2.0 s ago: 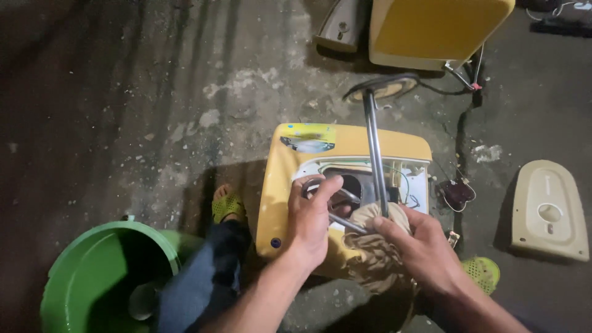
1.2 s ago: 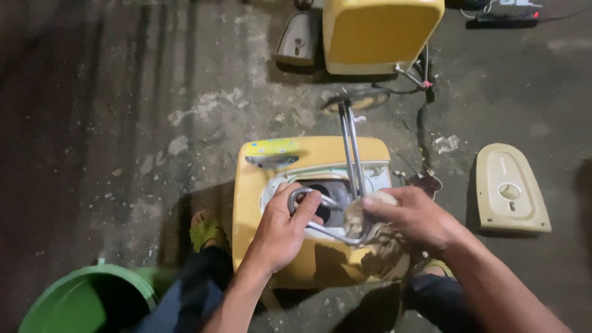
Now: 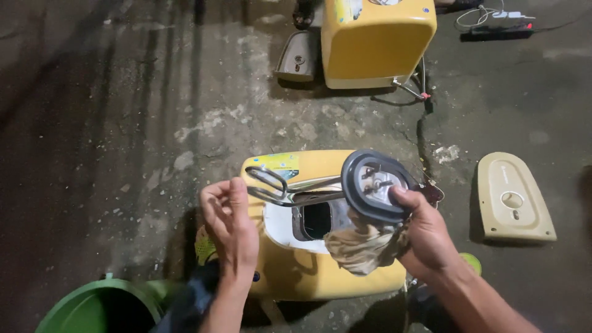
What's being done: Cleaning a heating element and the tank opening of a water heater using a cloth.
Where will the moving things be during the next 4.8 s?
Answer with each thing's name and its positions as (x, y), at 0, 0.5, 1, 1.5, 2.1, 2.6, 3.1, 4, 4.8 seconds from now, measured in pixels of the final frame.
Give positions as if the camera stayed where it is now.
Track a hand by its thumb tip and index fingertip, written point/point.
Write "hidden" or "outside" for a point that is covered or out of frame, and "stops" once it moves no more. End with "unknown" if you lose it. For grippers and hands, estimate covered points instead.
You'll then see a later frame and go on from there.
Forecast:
metal heating element: (310, 192) (265, 206) (262, 187) (252, 189) (256, 197) (251, 198) (254, 203) stops
beige cloth: (363, 246) (325, 279) (347, 261) (336, 217) (334, 241) (341, 219) (329, 227) (345, 223) (347, 229)
black oval rubber gasket: (379, 187) (321, 215) (300, 217) (304, 217) (301, 218) (300, 212) (305, 217) (310, 217) (312, 217)
left hand: (239, 184)/(238, 186) (309, 216)/(315, 184) (267, 201)/(313, 187) (280, 198)/(318, 194) (274, 197)/(315, 192) (273, 192)/(308, 190) (283, 193)/(314, 193) (302, 202)/(320, 199) (308, 209)/(325, 206)
right hand: (393, 192)/(368, 187) (343, 224)/(326, 223) (349, 206)/(333, 217) (338, 230)/(335, 207) (330, 230)/(320, 219) (338, 230)/(330, 199) (333, 247)/(318, 211) (331, 230)/(337, 220) (335, 223)/(347, 223)

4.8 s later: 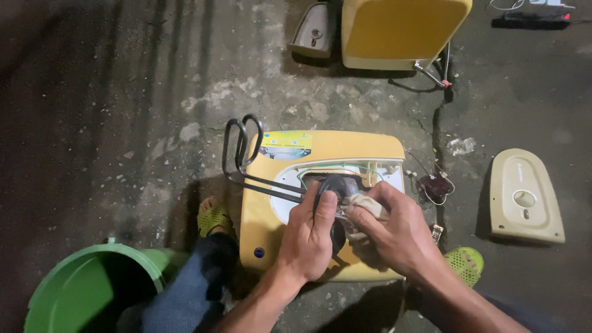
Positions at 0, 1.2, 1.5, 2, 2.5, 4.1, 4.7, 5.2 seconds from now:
metal heating element: (270, 188) (276, 177) (288, 181) (293, 180) (344, 148) (290, 158) (358, 178) (321, 194)
beige cloth: (364, 220) (391, 202) (377, 208) (369, 231) (383, 218) (374, 330) hidden hidden
black oval rubber gasket: (331, 205) (331, 207) (336, 227) (346, 222) (356, 195) hidden hidden hidden
left hand: (329, 196)/(344, 195) (312, 177)/(341, 189) (330, 193)/(341, 210) (354, 235)/(338, 230) (291, 169)/(307, 158) (327, 212)/(302, 194) (409, 221)/(392, 204) (352, 225)/(332, 212)
right hand: (352, 213)/(364, 214) (392, 188)/(395, 185) (372, 215)/(365, 194) (358, 241)/(346, 202) (374, 210)/(378, 187) outside unknown

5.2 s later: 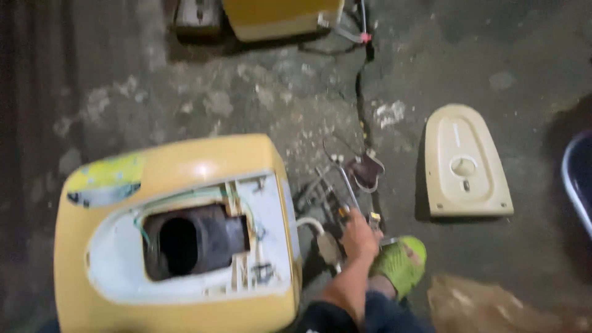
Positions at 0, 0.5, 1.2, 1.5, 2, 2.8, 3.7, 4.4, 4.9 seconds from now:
metal heating element: (350, 194) (347, 200) (396, 215) (439, 228) stops
beige cloth: hidden hidden (383, 218) (373, 255) (361, 267) (438, 226) (450, 208) (403, 240) (438, 215)
black oval rubber gasket: hidden hidden (370, 157) (360, 194) (341, 222) (379, 214) (385, 235) (377, 229) (377, 237)
left hand: (378, 229)/(358, 214) (386, 224)/(356, 213) (334, 156)/(355, 161) (329, 171)/(345, 200) (337, 190)/(334, 222) (363, 219)/(374, 206) (371, 223)/(378, 202) (371, 221)/(379, 217) (369, 209)/(377, 210)

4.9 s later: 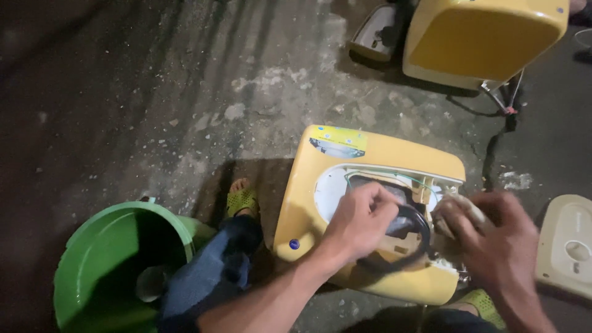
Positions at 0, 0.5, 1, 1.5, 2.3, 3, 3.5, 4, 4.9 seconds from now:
beige cloth: (458, 222) (467, 222) (419, 253) (421, 254) (402, 264) (409, 254) (422, 245) (410, 253) (415, 255)
black oval rubber gasket: (396, 239) (386, 228) (380, 230) (382, 220) (353, 195) (387, 226) (377, 203) (392, 222) (386, 209)
left hand: (390, 210)/(397, 212) (380, 196)/(389, 200) (380, 198)/(391, 201) (378, 183)/(377, 187) (326, 141)/(333, 172) (406, 216)/(386, 225) (368, 165)/(370, 188) (408, 217)/(382, 229) (374, 173)/(370, 188)
right hand: (443, 218)/(464, 211) (460, 205)/(480, 206) (419, 228)/(402, 231) (414, 232)/(404, 243) (386, 254)/(377, 244) (395, 238)/(389, 233) (412, 218)/(407, 192) (392, 246)/(383, 242) (400, 231)/(398, 236)

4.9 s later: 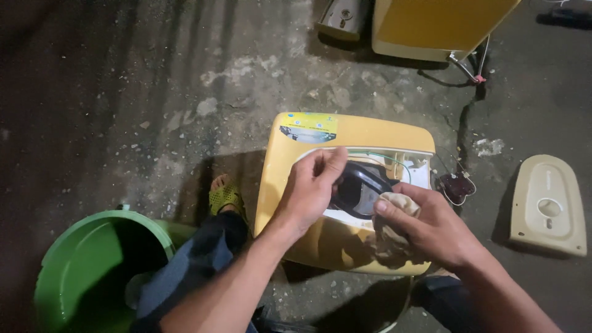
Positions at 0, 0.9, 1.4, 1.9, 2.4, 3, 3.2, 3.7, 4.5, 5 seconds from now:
beige cloth: (393, 231) (397, 219) (383, 221) (386, 225) (414, 202) (403, 211) (385, 234) (388, 234) (390, 235) (388, 247)
black oval rubber gasket: (361, 190) (362, 202) (366, 179) (378, 187) (371, 195) (372, 194) (381, 185) (377, 190) (372, 192) (377, 198)
left hand: (344, 155)/(344, 170) (372, 183)/(363, 197) (366, 185)/(362, 178) (370, 204)/(370, 194) (356, 199)/(363, 186) (361, 206)/(365, 190) (364, 210)/(369, 194) (355, 212)/(366, 202) (366, 208)/(357, 210) (366, 223)/(360, 215)
right hand: (376, 209)/(377, 215) (376, 200)/(393, 184) (366, 214)/(375, 205) (368, 214)/(378, 209) (417, 176)/(420, 180) (393, 186)/(400, 187) (381, 197)/(384, 200) (396, 189)/(384, 196) (389, 200)/(380, 211) (395, 202)/(380, 205)

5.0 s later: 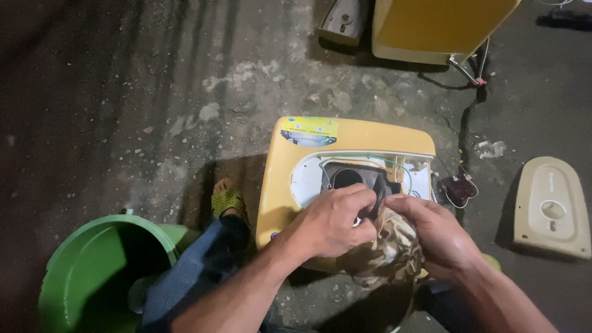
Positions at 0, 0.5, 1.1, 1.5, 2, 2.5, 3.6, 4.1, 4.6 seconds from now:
beige cloth: (388, 248) (392, 237) (398, 222) (384, 230) (400, 226) (396, 235) (405, 219) (393, 226) (401, 224)
black oval rubber gasket: (377, 199) (395, 186) (370, 188) (374, 191) (381, 199) (388, 189) (391, 191) (393, 185) (381, 201)
left hand: (366, 224)/(360, 216) (365, 204)/(371, 197) (363, 191)/(361, 194) (363, 213)/(369, 198) (367, 217)/(372, 211) (355, 208)/(375, 194) (369, 208)/(371, 202) (373, 206)/(373, 197) (367, 222)/(368, 213)
right hand: (395, 203)/(380, 206) (405, 195)/(393, 198) (401, 187)/(397, 192) (388, 200)/(375, 193) (416, 182)/(403, 189) (411, 191)/(394, 196) (419, 177)/(396, 184) (396, 195)/(386, 200) (403, 189)/(412, 194)

